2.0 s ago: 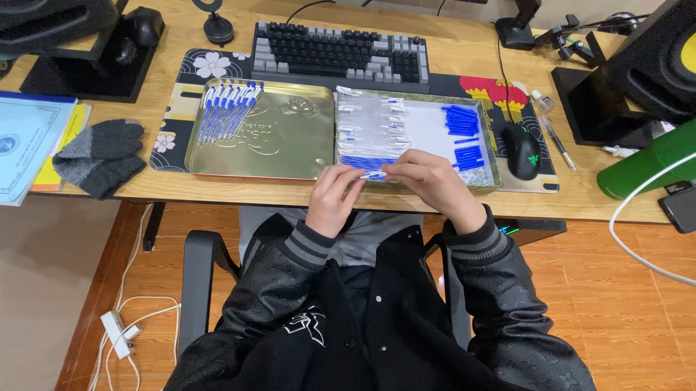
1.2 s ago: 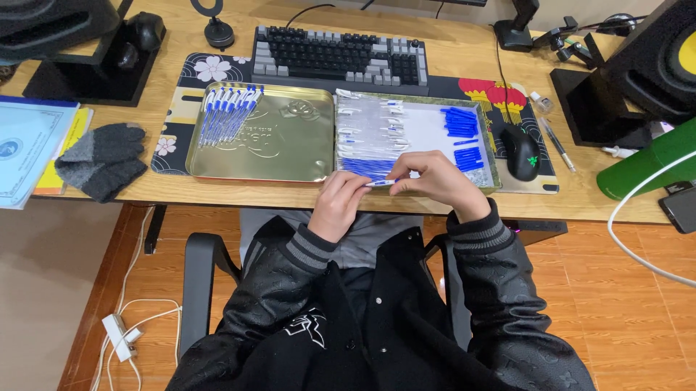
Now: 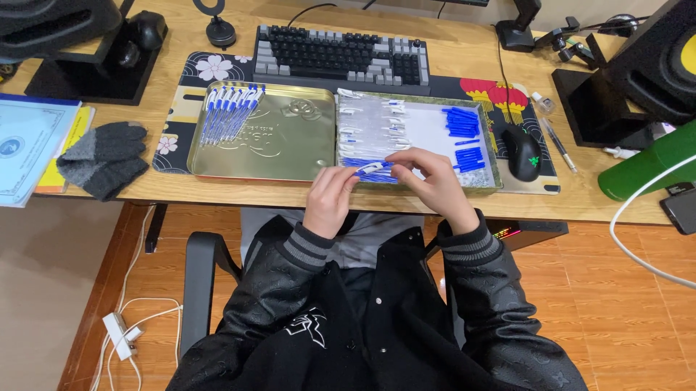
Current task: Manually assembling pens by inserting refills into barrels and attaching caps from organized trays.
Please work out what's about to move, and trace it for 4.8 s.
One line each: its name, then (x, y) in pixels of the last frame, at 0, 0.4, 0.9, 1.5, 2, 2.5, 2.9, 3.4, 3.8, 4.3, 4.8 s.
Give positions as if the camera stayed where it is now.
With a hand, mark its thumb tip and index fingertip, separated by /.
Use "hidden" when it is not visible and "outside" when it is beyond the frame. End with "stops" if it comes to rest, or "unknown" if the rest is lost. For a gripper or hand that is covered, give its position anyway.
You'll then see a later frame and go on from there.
blue and white retractable pen: (359, 173) (359, 168) (341, 154) (350, 160) (351, 161) (352, 159) (329, 128) (273, 118) (277, 116) (252, 109) (253, 108)
left hand: (356, 177)/(358, 169) (355, 175)/(356, 163) (338, 160)/(339, 148) (347, 166)/(348, 152) (349, 166)/(351, 153) (347, 165)/(349, 153) (322, 149)/(326, 129) (279, 134)/(275, 122) (306, 137)/(284, 116) (288, 125)/(263, 109) (288, 119)/(259, 104)
right hand: (391, 166)/(385, 159) (396, 166)/(387, 162) (395, 167)/(386, 169) (387, 172)/(376, 142) (388, 175)/(376, 145) (399, 159)/(388, 161) (396, 162)/(387, 164) (394, 162)/(384, 167) stops

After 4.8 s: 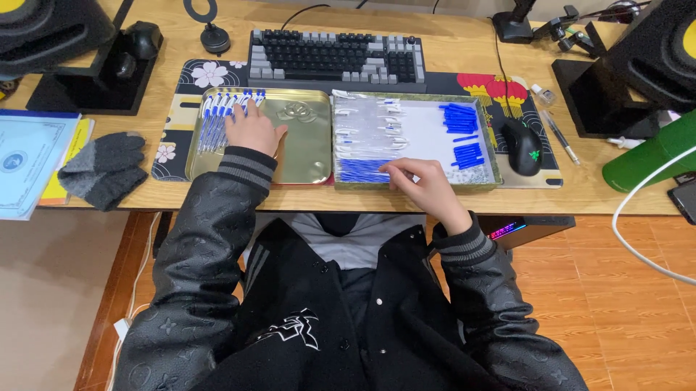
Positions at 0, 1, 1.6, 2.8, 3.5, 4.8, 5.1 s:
clear pen barrel with white clip: hidden (375, 145) (376, 146) (370, 144) (340, 161) stops
left hand: (285, 124)/(256, 109) (330, 175)/(332, 159) (328, 178)/(337, 168) (334, 166)/(341, 154) (337, 164)/(338, 157) stops
right hand: (388, 167)/(379, 171) (429, 153)/(422, 152) (411, 149)/(408, 146) (409, 141)/(403, 133) (450, 163)/(445, 160) (454, 171)/(456, 171) (449, 165)/(454, 163)

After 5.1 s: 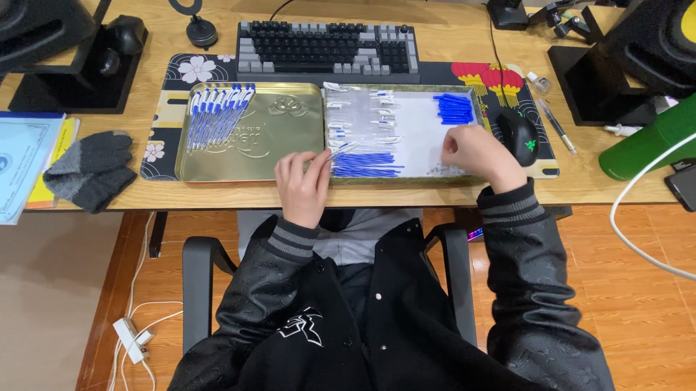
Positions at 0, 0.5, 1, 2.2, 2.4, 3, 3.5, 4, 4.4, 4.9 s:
clear pen barrel with white clip: (331, 154) (331, 158) (331, 159) (344, 161) (344, 161) (343, 162) (339, 164) (333, 161) stops
tiny metal pen spring: (447, 152) (423, 132) (393, 139) (374, 149) (374, 150) (371, 150) hidden hidden hidden hidden
right hand: (443, 157)/(449, 155) (424, 138)/(425, 127) (395, 141)/(399, 133) (375, 150)/(379, 142) (376, 150)/(380, 142) (374, 149)/(376, 143) (371, 151)/(367, 146) (381, 137)/(379, 136) (371, 166)/(370, 163) (372, 162)/(374, 160)

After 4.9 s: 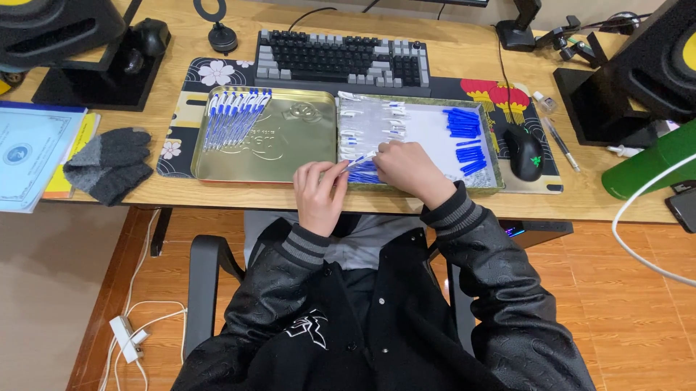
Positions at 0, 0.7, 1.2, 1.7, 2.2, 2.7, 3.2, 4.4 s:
thin blue ink refill: (375, 163) (406, 147) (406, 141) (415, 135) (409, 139) (404, 141) hidden hidden
right hand: (382, 169)/(384, 168) (406, 146)/(397, 137) (404, 141)/(400, 132) (412, 138)/(411, 127) (401, 142)/(402, 132) (392, 146)/(394, 137) (406, 142)/(403, 140) (448, 133)/(451, 128)

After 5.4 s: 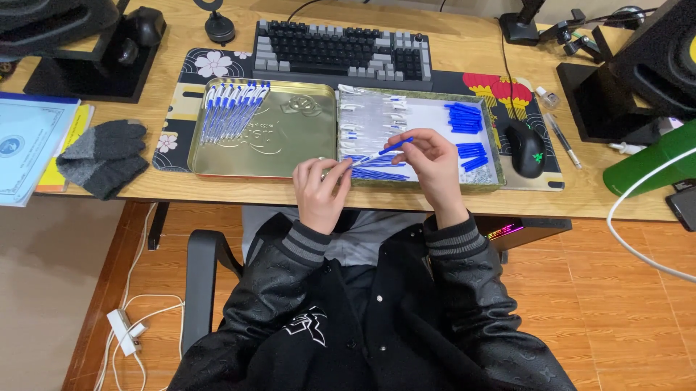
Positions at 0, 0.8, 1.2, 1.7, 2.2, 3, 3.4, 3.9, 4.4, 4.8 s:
left hand: (347, 168)/(350, 160) (348, 169)/(349, 162) (347, 169)/(350, 161) (348, 168)/(350, 161) (349, 169)/(352, 162) (344, 170)/(349, 158) (343, 171)/(349, 159) (336, 170)/(347, 158) (341, 168)/(341, 149) (344, 169)/(347, 158)
right hand: (402, 144)/(401, 135) (397, 146)/(393, 139) (395, 148)/(391, 140) (397, 147)/(393, 132) (396, 146)/(397, 145) (387, 159)/(378, 145) (383, 167)/(374, 154) (386, 170)/(377, 146) (383, 175)/(375, 152) (388, 170)/(381, 144)

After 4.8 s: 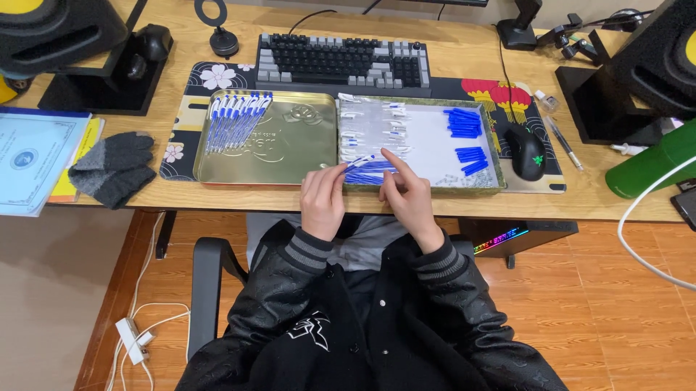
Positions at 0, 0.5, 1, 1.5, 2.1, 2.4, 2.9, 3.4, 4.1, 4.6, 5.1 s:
clear pen barrel with white clip: (349, 165) (350, 167) (351, 166) (352, 164) (295, 105) (283, 128) (265, 119) stops
left hand: (344, 175)/(347, 164) (344, 175)/(345, 165) (345, 175)/(350, 164) (344, 175)/(349, 163) (289, 120)/(295, 110) (281, 138)/(284, 134) (287, 135)/(273, 129) (290, 133)/(269, 126) (321, 149)/(321, 143) (329, 151)/(330, 145) (334, 155)/(335, 153)
right hand: (387, 175)/(380, 149) (385, 178)/(375, 156) (384, 178)/(374, 156) (388, 175)/(375, 163) (390, 172)/(377, 161) (389, 172)/(376, 162) (397, 166)/(385, 156) (406, 163)/(393, 152) (545, 118)/(524, 135) (531, 114)/(537, 125) (480, 124)/(480, 131)

